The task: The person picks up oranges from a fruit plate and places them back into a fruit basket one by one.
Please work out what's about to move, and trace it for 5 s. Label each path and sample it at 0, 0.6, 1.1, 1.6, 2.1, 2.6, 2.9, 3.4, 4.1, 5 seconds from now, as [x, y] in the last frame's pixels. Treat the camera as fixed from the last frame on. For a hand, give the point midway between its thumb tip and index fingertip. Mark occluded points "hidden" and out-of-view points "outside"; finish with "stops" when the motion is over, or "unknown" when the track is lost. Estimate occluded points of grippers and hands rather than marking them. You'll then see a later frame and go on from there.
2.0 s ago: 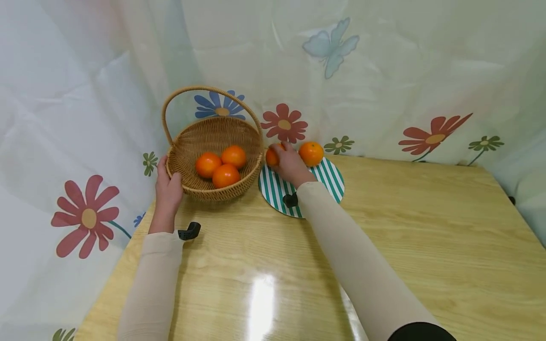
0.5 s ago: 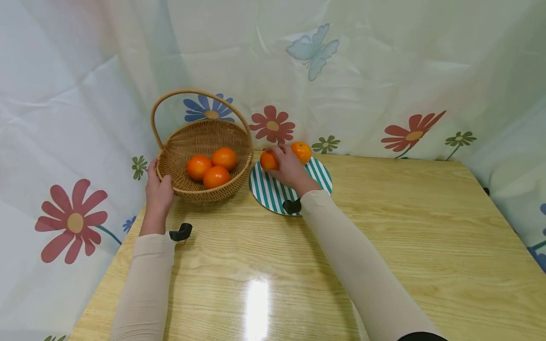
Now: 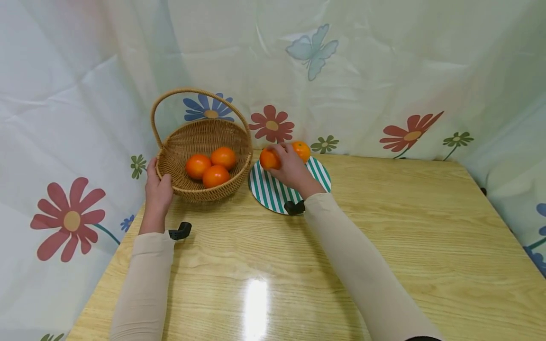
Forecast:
orange: [270, 160] [271, 158] [270, 156] [261, 155] [249, 155] [238, 158] [232, 159] [230, 159] [231, 159] [232, 166]
right hand: [280, 160] [281, 160] [279, 158] [272, 158] [259, 159] [246, 160] [241, 161] [238, 161] [239, 159] [277, 158]

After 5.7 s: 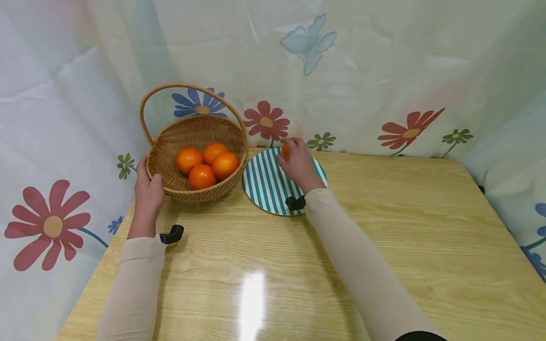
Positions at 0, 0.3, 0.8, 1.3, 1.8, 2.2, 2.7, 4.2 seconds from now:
orange: [288, 150] [288, 149] [288, 148] [289, 149] [291, 152] [292, 153] [290, 155] [275, 154]
right hand: [290, 148] [294, 147] [296, 145] [298, 148] [300, 150] [302, 152] [299, 154] [284, 152]

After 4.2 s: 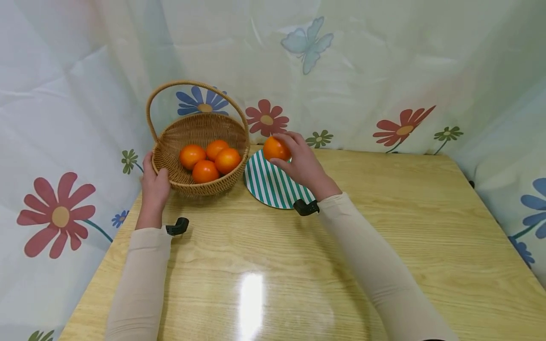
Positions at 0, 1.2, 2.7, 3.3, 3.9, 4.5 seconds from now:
orange: [276, 149] [240, 145] [211, 145] [208, 142] [204, 142] [204, 146]
right hand: [284, 148] [246, 148] [219, 149] [216, 146] [211, 144] [217, 146]

